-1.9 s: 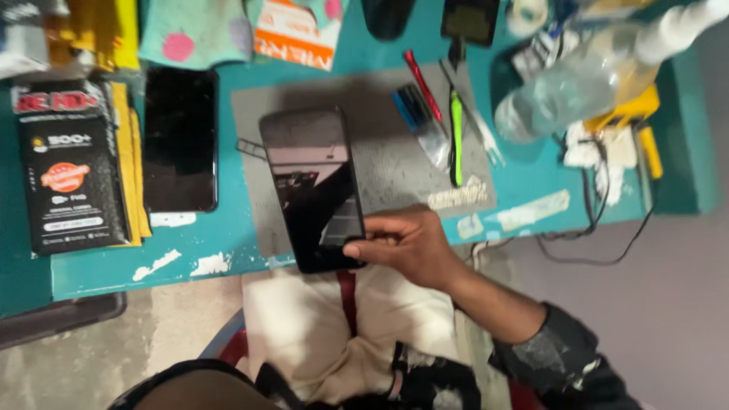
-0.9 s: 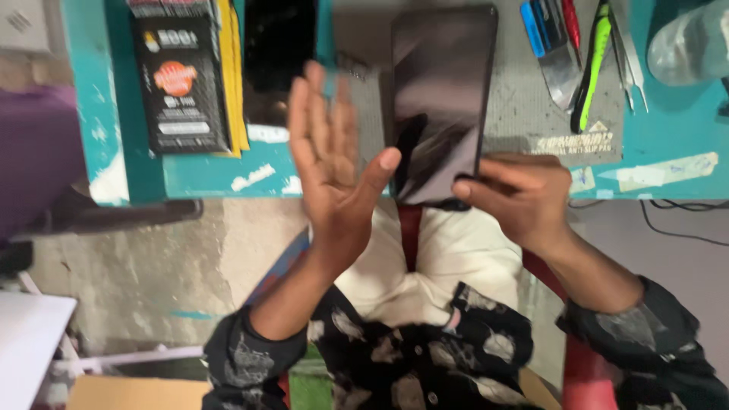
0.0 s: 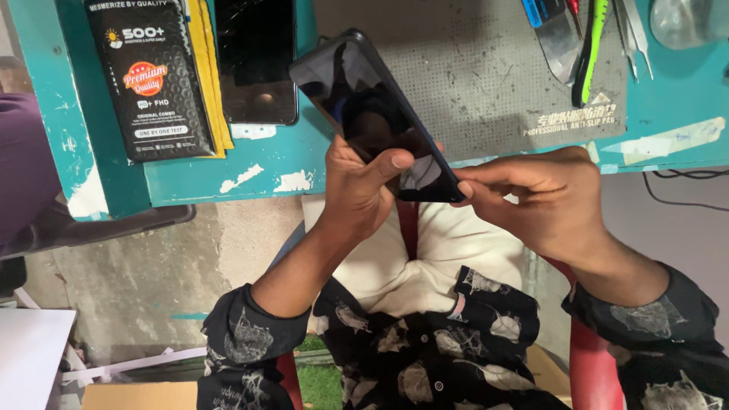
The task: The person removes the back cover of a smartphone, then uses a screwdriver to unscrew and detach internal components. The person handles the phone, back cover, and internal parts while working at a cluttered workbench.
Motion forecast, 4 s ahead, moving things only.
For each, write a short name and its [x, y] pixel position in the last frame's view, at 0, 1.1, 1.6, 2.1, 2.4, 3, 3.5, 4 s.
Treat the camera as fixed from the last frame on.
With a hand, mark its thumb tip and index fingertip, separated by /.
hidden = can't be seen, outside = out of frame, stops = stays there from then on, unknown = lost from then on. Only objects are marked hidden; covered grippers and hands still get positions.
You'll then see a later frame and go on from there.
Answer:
black smartphone: [376, 117] [391, 136] [387, 122] [390, 123] [392, 124] [397, 131] [409, 151] [410, 167]
left hand: [406, 156]/[400, 117] [423, 150]/[405, 105] [420, 158]/[411, 121] [424, 160]/[409, 125] [428, 162]/[415, 129] [432, 163]/[419, 123] [437, 183]/[424, 141] [437, 198]/[431, 162]

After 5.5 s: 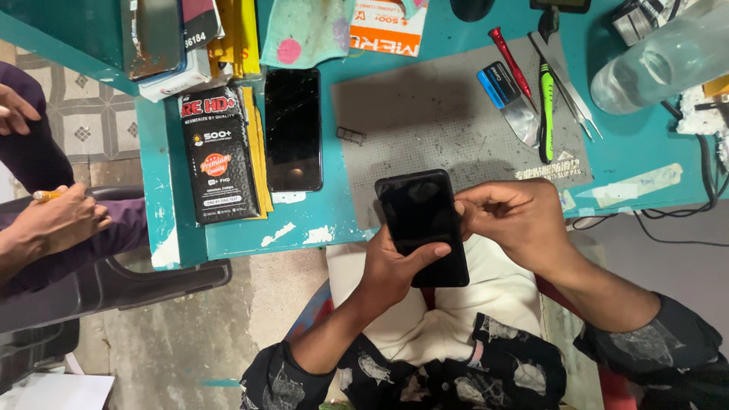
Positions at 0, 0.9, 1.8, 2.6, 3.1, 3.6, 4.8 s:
black smartphone: [424, 228] [432, 237] [438, 245] [440, 261] [438, 265] [439, 266] [427, 273]
left hand: [444, 248]/[440, 223] [452, 260]/[443, 232] [440, 278]/[437, 245] [425, 289]/[421, 263] [424, 292]/[421, 266] [424, 293]/[421, 268] [390, 280]/[395, 275]
right hand: [462, 209]/[455, 206] [473, 200]/[464, 181] [492, 227]/[485, 218] [495, 260]/[485, 245] [473, 257]/[468, 242] [470, 254]/[463, 239] [460, 269]/[455, 260]

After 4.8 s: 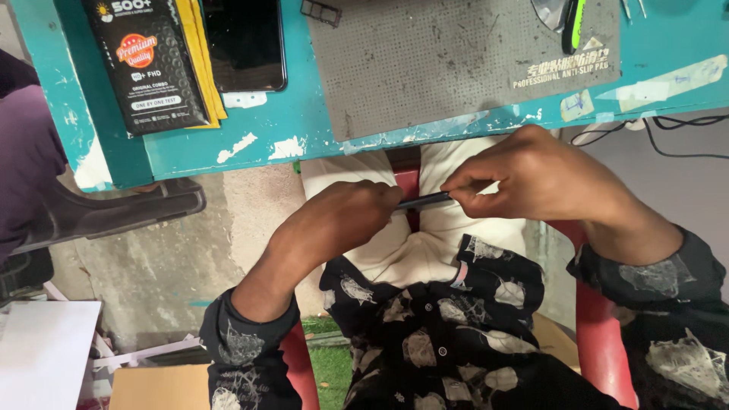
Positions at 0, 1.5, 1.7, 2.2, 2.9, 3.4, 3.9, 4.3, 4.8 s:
black smartphone: [423, 202] [374, 54] [372, 55] [371, 62] [376, 74] [370, 77] [378, 78] [382, 83] [389, 84]
left hand: [380, 210]/[386, 204] [360, 37]/[356, 19] [359, 39]/[354, 21] [367, 54]/[369, 44] [381, 73]/[365, 35] [391, 78]/[362, 35] [401, 78]/[372, 33] [407, 80]/[375, 32] [417, 79]/[387, 33]
right hand: [462, 198]/[456, 187] [459, 118]/[446, 88] [458, 120]/[446, 88] [460, 132]/[444, 93] [450, 127]/[445, 108] [443, 119]/[439, 102] [439, 107]/[439, 94] [432, 92]/[429, 75] [435, 71]/[431, 56]

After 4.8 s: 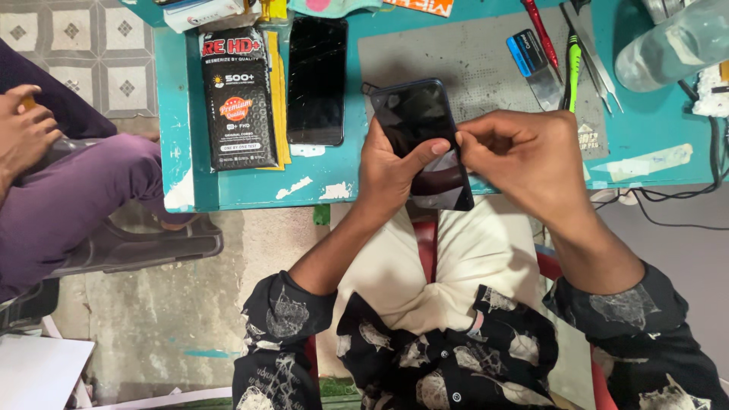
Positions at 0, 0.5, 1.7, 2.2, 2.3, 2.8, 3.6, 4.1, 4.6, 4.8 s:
black smartphone: [423, 145] [424, 146] [433, 152] [433, 143] [435, 138] [456, 148] [472, 170] [479, 177] [475, 134] [499, 122]
blue phone back cover: hidden hidden hidden hidden hidden hidden hidden hidden [472, 129] [497, 119]
left hand: [444, 143]/[420, 109] [446, 144]/[421, 110] [454, 154]/[433, 114] [459, 161]/[440, 115] [461, 160]/[440, 117] [467, 176]/[445, 139] [489, 190]/[474, 161] [492, 191]/[478, 158] [474, 157]/[455, 118] [490, 173]/[484, 114]
right hand: [461, 137]/[458, 126] [462, 130]/[457, 123] [467, 106]/[460, 82] [490, 111]/[490, 94] [499, 110]/[499, 90] [526, 141]/[517, 121] [529, 180]/[525, 157] [516, 194]/[498, 158] [460, 156]/[503, 77] [484, 147]/[533, 64]

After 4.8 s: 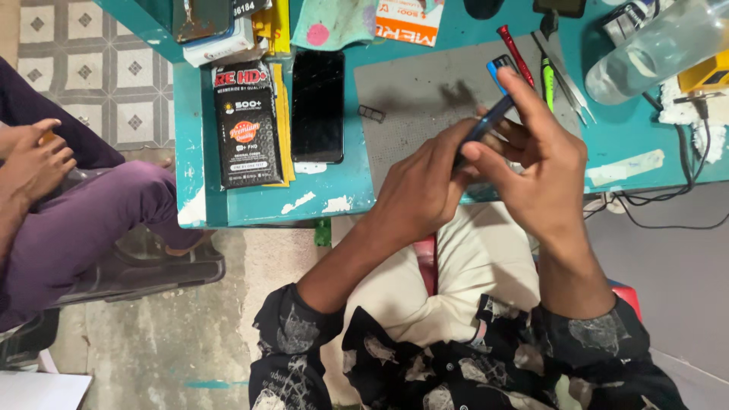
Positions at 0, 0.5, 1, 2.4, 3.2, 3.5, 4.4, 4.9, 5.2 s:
black smartphone: [481, 131] [486, 142] [486, 133] [469, 134] [467, 128] [465, 128] [471, 126] [477, 128] [480, 131]
blue phone back cover: [478, 129] [484, 139] [484, 130] [468, 132] [466, 126] stops
left hand: [478, 178]/[468, 125] [466, 208]/[470, 132] [469, 196]/[463, 128] [480, 186]/[441, 118] [477, 179]/[440, 111] [477, 180]/[440, 111] [480, 180]/[443, 109] [472, 178]/[444, 110] [454, 167]/[438, 117]
right hand: [469, 153]/[505, 80] [496, 152]/[518, 71] [511, 134]/[516, 59] [496, 139]/[483, 57] [494, 138]/[483, 66] [491, 138]/[486, 69] [499, 141]/[491, 70] [501, 128]/[495, 67] [499, 123]/[497, 67]

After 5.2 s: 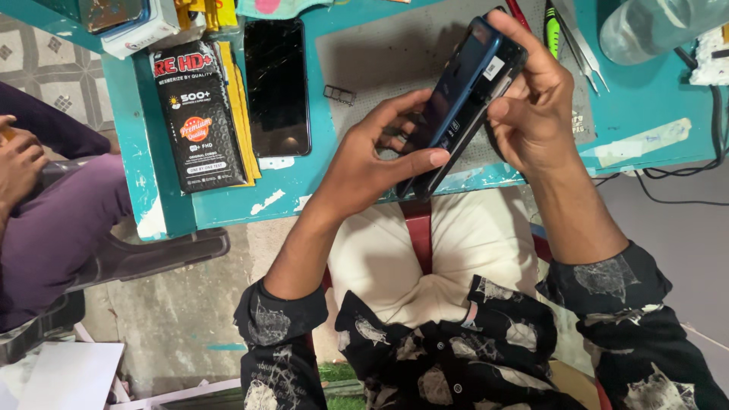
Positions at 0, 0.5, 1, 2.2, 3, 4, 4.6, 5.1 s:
black smartphone: [472, 114] [467, 111] [463, 114] [469, 134] [488, 135] [537, 89] [553, 64] [547, 80]
blue phone back cover: [453, 102] [456, 104] [457, 110] [464, 130] [387, 82] [301, 53] [361, 56] [390, 58]
left hand: [440, 162]/[424, 95] [447, 167]/[426, 92] [459, 185]/[435, 80] [456, 205]/[449, 101] [362, 115]/[401, 68] [271, 67]/[290, 39] [362, 94]/[341, 38] [409, 120]/[358, 48]
right hand: [493, 107]/[495, 28] [486, 114]/[495, 29] [494, 133]/[519, 51] [499, 159]/[526, 75] [539, 141]/[541, 48] [606, 89]/outside [632, 67]/[602, 26] [625, 77]/[590, 26]

